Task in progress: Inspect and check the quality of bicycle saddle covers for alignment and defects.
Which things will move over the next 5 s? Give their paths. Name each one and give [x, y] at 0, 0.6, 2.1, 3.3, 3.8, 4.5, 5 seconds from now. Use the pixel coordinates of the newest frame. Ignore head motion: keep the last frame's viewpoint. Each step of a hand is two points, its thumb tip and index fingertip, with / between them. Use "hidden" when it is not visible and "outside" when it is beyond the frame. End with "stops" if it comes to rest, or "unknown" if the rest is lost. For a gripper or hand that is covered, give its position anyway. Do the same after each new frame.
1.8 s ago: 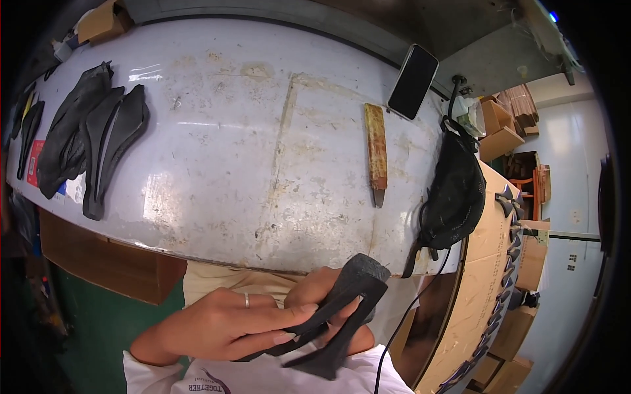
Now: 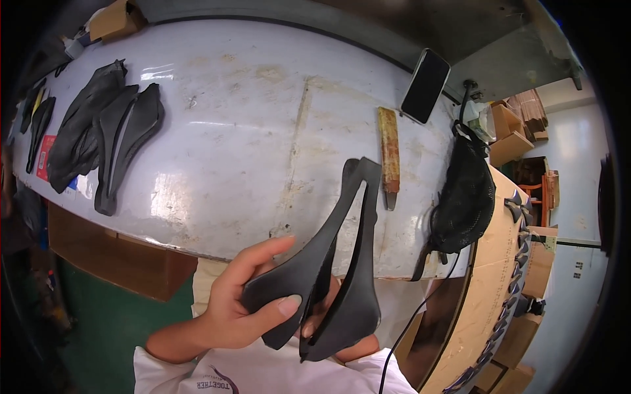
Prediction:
black bicycle saddle cover: [323, 268] [327, 268] [262, 193] [146, 248] [167, 218] [216, 223] [204, 240]
left hand: [292, 303]/[286, 239] [298, 310]/[303, 256] [256, 243]/[225, 192] [150, 277]/[107, 253] [210, 276]/[203, 256] [263, 290]/[258, 270] [234, 312]/[232, 293]
right hand: [301, 333]/[289, 273] [322, 291]/[317, 229] [257, 366]/[274, 293] [194, 289]/[208, 273] [219, 234]/[221, 240] [248, 232]/[260, 241] [244, 236]/[255, 241]

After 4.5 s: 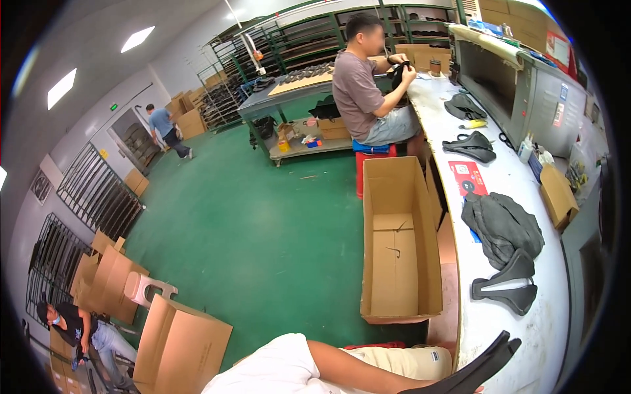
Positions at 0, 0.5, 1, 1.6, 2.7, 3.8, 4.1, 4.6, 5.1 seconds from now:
black bicycle saddle cover: [471, 374] [465, 372] [441, 374] outside [474, 388] outside outside outside outside
left hand: outside outside outside outside outside [497, 387]/outside outside outside outside

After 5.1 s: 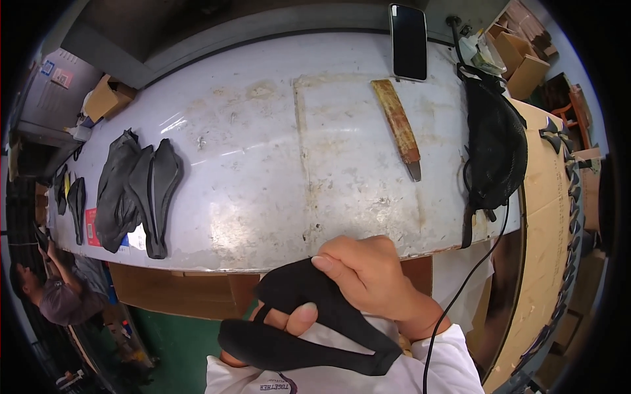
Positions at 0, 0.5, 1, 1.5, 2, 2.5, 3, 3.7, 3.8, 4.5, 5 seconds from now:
black bicycle saddle cover: [308, 320] [292, 293] [307, 279] [222, 223] [216, 262] [248, 309] [323, 311] [324, 297] [325, 297] [343, 303] [289, 46]
left hand: [307, 303]/[316, 277] [292, 270]/[307, 259] [292, 269]/[321, 270] [286, 268]/[283, 231] [289, 284]/[288, 254] [291, 291]/[296, 259] [304, 261]/[308, 279] [313, 246]/[314, 243] [314, 245]/[320, 243] [338, 266]/[333, 257] [285, 2]/outside
right hand: [321, 258]/[329, 264] [329, 284]/[321, 292] [348, 287]/[331, 298] [350, 278]/[347, 246] [325, 277]/[340, 250] [361, 263]/[378, 208] [324, 257]/[333, 220] [347, 235]/[339, 238] [338, 246]/[339, 259] [342, 247]/[349, 266] [398, 243]/[399, 242]

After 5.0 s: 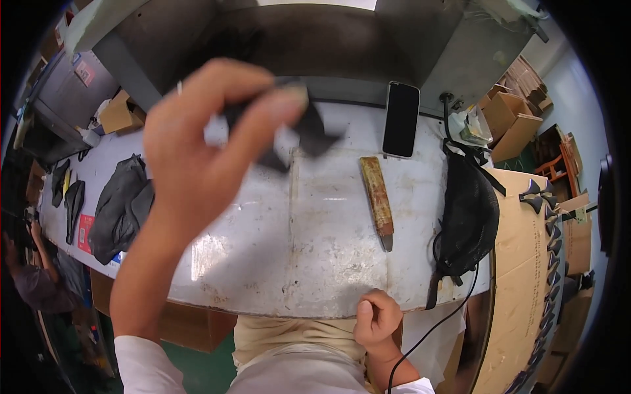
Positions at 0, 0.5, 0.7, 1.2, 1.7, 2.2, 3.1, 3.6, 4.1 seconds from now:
black bicycle saddle cover: [286, 123] [316, 40] stops
black bicycle saddle cover: [232, 46] [232, 46] [232, 46] [229, 44] [190, 107] [270, 342] [280, 341] [278, 350] [289, 346]
left hand: [284, 109]/[268, 94] [282, 86]/[279, 76] [303, 95]/[295, 71] [246, 74]/[227, 58] [136, 111]/[115, 96] [298, 332]/[300, 316] [286, 327]/[289, 315] [277, 319]/[284, 310] [275, 312]/[280, 305]
right hand: [363, 301]/[365, 300] [356, 303]/[357, 305] [354, 302]/[356, 305] [350, 300]/[355, 304] [347, 298]/[353, 301] [304, 321]/[314, 302] [298, 311]/[303, 317] [291, 315]/[302, 325] [294, 330]/[299, 340]

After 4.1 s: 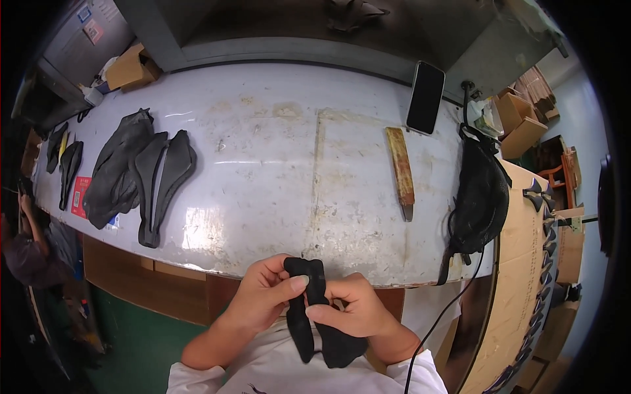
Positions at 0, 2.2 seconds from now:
left hand: [301, 277]/[305, 270] [312, 298]/[316, 275]
right hand: [320, 297]/[321, 309] [326, 310]/[322, 305]

